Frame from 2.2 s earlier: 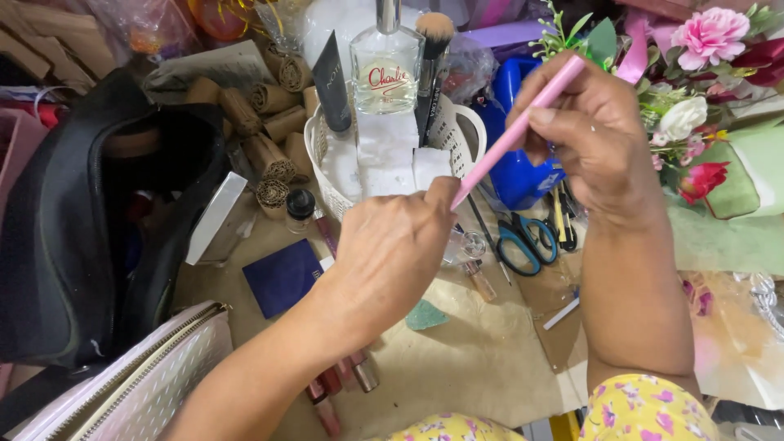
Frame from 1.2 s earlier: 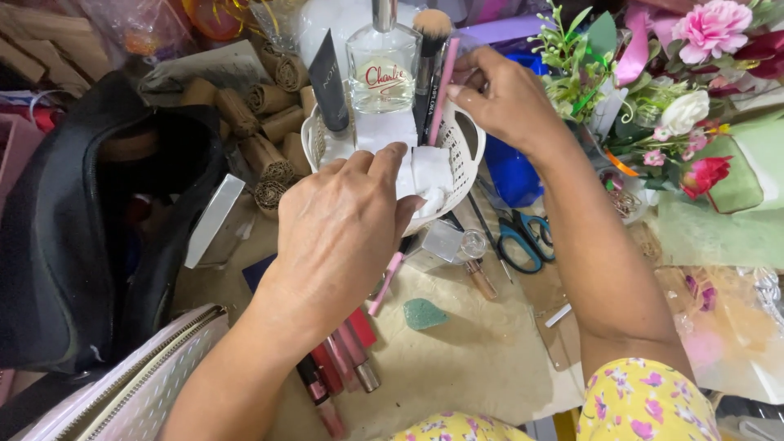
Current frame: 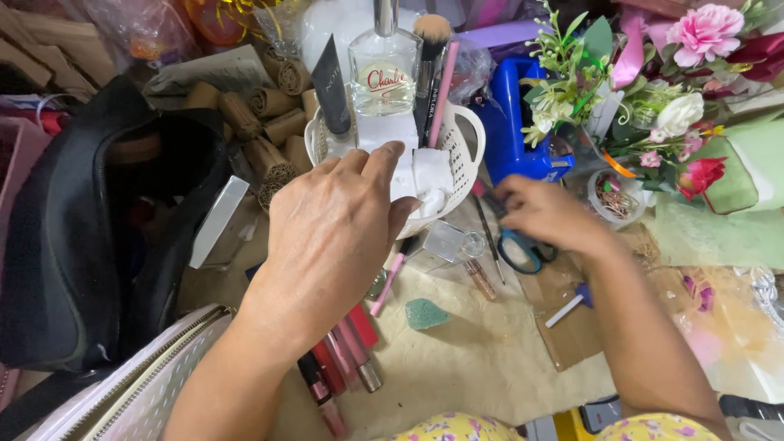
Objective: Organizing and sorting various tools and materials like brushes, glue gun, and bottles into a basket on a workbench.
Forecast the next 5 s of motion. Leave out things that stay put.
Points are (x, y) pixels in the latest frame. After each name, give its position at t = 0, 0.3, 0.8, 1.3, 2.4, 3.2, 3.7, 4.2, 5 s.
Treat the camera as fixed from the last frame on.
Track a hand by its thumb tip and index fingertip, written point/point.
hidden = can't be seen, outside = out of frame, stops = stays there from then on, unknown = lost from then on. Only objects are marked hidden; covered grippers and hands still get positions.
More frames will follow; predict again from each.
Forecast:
black brush with red bristles: (490, 200) (554, 120) (447, 108) (421, 110) stops
thin black brush with clear cap: (489, 236) (489, 236) (489, 236) (489, 236) (489, 236) (476, 215) (541, 217) (566, 144) (458, 79)
beige concealer tube with silver cap: (479, 277) (479, 277) (479, 277) (479, 277) (509, 260) (473, 273) stops
left hand: (409, 204)/(389, 158) (409, 206)/(389, 161) (405, 210)/(391, 154) (403, 212)/(389, 159) (401, 210)/(387, 156) (401, 212)/(388, 158) (432, 203)/(465, 150) (433, 175)/(430, 172) (349, 125)/(327, 81)
right hand: (508, 221)/(496, 199) (552, 139)/(548, 115) (439, 114)/(447, 93) (447, 110)/(455, 102) (507, 245)/(488, 222) (500, 236)/(494, 241) (536, 209)/(539, 224) (548, 166)/(515, 140) (443, 103)/(456, 120)

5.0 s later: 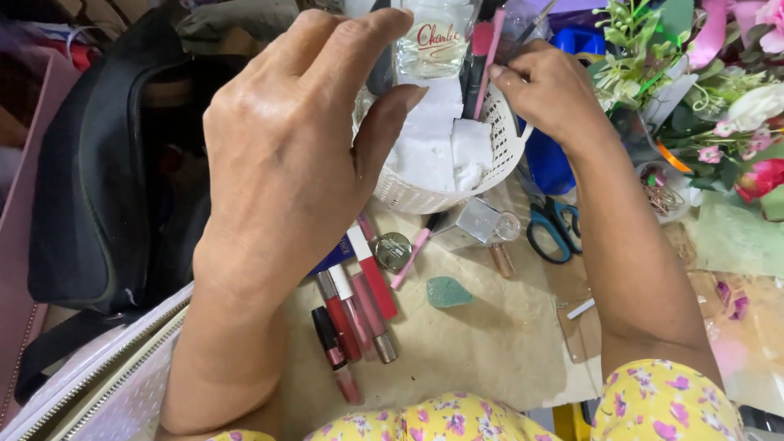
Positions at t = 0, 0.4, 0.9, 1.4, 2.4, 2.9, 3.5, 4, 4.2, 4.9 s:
thin black brush with clear cap: (521, 43) (548, 77) (556, 80) (518, 65) (516, 48) stops
pink brush with black head: (415, 250) (415, 250) (415, 250) (455, 229) (481, 231) (522, 195) (530, 72) (508, 83) (513, 85) (518, 69)
left hand: (418, 76)/(400, 20) (458, 132)/(429, 103) (421, 257)/(422, 253) (413, 257)/(424, 242) (413, 235)/(437, 215) (446, 207)/(457, 170) (412, 169)/(418, 128) (427, 165)/(431, 128) (478, 126)/(485, 79) (480, 75)/(484, 66)
right hand: (493, 71)/(504, 91) (550, 91)/(565, 55) (566, 56)/(548, 63) (518, 40)/(523, 58) (580, 63)/(577, 17) (518, 150)/(491, 155) (570, 31)/(567, 42) (527, 45)/(529, 51) (531, 43)/(530, 45) (526, 50)/(521, 47)

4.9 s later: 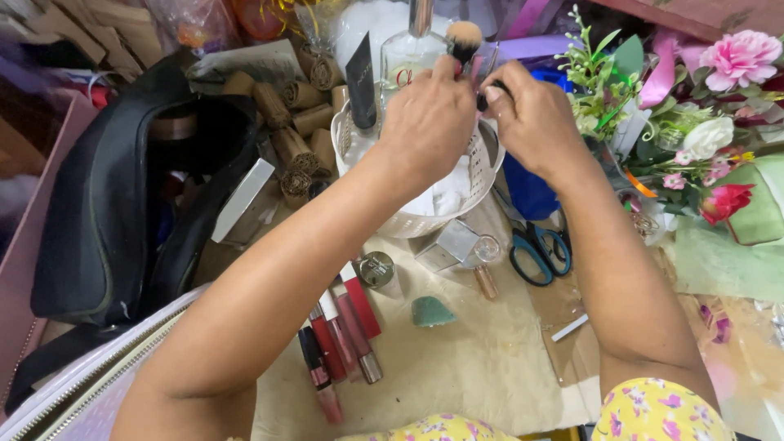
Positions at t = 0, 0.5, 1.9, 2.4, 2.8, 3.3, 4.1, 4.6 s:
pink brush with black head: (483, 108) (479, 112) (463, 128) stops
white cosmetic tube: hidden hidden hidden hidden hidden (193, 187) (195, 180) (211, 183)
black box with silver edge: (244, 201) (244, 201) (244, 201) (244, 201) (268, 208) (270, 205) stops
black zippered makeup bag: (142, 191) (142, 191) (142, 191) (154, 183) (157, 178) (159, 181) (159, 184) (166, 187)
left hand: (453, 113)/(458, 105) (463, 124)/(459, 126) (159, 227)/(183, 187) (178, 213)/(165, 183) (179, 186)/(163, 149) (161, 236)/(154, 175) (181, 228)/(156, 164) (200, 220)/(189, 178)
right hand: (492, 92)/(488, 89) (491, 92)/(492, 94) (635, 151)/(613, 94) (673, 276)/(649, 176) (665, 277)/(649, 177) (653, 275)/(633, 176) (652, 272)/(633, 175) (644, 255)/(627, 166)

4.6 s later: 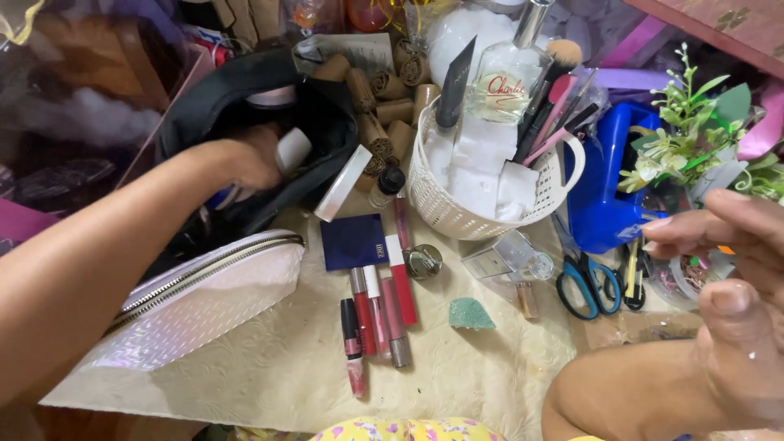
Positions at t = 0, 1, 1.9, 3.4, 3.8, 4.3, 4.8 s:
black brush with brown bristles: hidden hidden hidden (268, 129) (265, 118) (290, 107) (371, 83)
white cosmetic tube: (292, 149) (283, 148) (292, 161) (224, 46) (221, 50) (235, 60) (268, 165)
black zippered makeup bag: (255, 145) (250, 145) (248, 150) (207, 164) stops
left hand: (276, 180)/(273, 142) (258, 181)/(259, 143) (264, 179)/(272, 141) (270, 101)/(266, 83) (276, 104)/(263, 69) (280, 105)/(248, 72) (232, 95)/(256, 82)
right hand: (727, 284)/(721, 199) (701, 272)/(701, 189) (727, 274)/(718, 183) (470, 198)/(459, 148) (271, 81)/(280, 80) (308, 68)/(308, 74) (425, 18)/(411, 28)

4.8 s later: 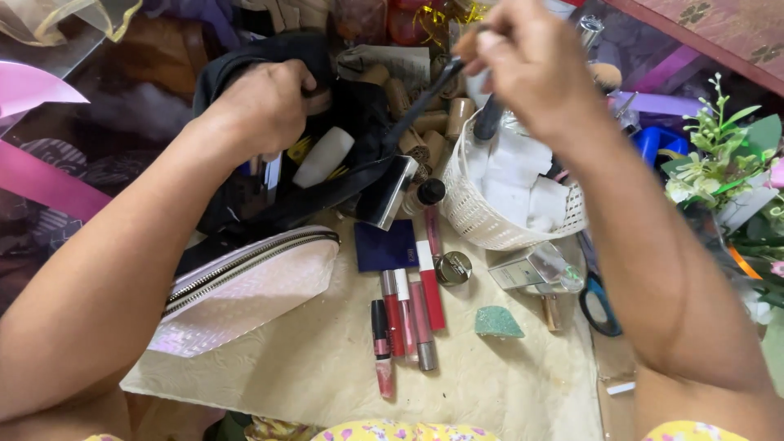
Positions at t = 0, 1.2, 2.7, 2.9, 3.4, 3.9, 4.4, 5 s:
black brush with brown bristles: (429, 94) (665, 125) (618, 140) (592, 151) (644, 148) (635, 150) (634, 135) (652, 106)
maroon makeup pencil: hidden hidden (362, 82) (409, 53) (639, 109) (627, 118) (578, 136) (569, 161)
black zippered makeup bag: (284, 149) (299, 143) (308, 144) stops
left hand: (290, 98)/(310, 87) (335, 131)/(336, 109) (362, 96)/(337, 93) (410, 71)/(387, 65) (605, 112)/(605, 91) (602, 129)/(608, 122) (631, 100)/(611, 100) (643, 135)/(628, 127)
right hand: (488, 38)/(473, 47) outside/(767, 85) (650, 130)/(648, 129) (612, 143)/(615, 143) (694, 132)/(689, 133) (663, 148)/(667, 143) (651, 112)/(657, 104) (562, 213)/(558, 171)

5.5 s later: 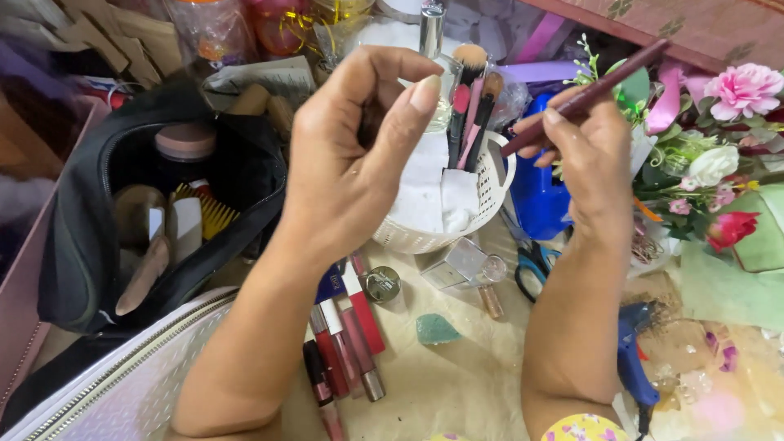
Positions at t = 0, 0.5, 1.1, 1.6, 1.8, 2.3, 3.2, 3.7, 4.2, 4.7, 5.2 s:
black brush with brown bristles: (483, 115) (483, 115) (483, 115) (483, 115) (483, 115) (483, 115) (483, 115) (483, 115) (483, 115) (458, 142) (460, 141)
maroon makeup pencil: (584, 98) (508, 127) (498, 135) (495, 122) (506, 119) (557, 64) (546, 67) (551, 82) (497, 117) (492, 108) (481, 106)
left hand: (428, 90)/(435, 82) (428, 93)/(425, 87) (432, 105)/(428, 104) (434, 118)/(434, 107) (431, 118)/(431, 109) (435, 128)/(434, 115) (429, 126)/(429, 112) (379, 118)/(425, 102) (396, 150)/(442, 129) (415, 172)/(461, 126) (417, 172)/(464, 127)
right hand: (549, 114)/(549, 108) (499, 134)/(498, 127) (489, 144)/(488, 131) (484, 132)/(488, 127) (498, 123)/(500, 113) (554, 64)/(553, 56) (547, 59)/(544, 64) (544, 78)/(541, 75) (491, 120)/(488, 110) (483, 109)/(476, 99) (471, 105)/(470, 98)

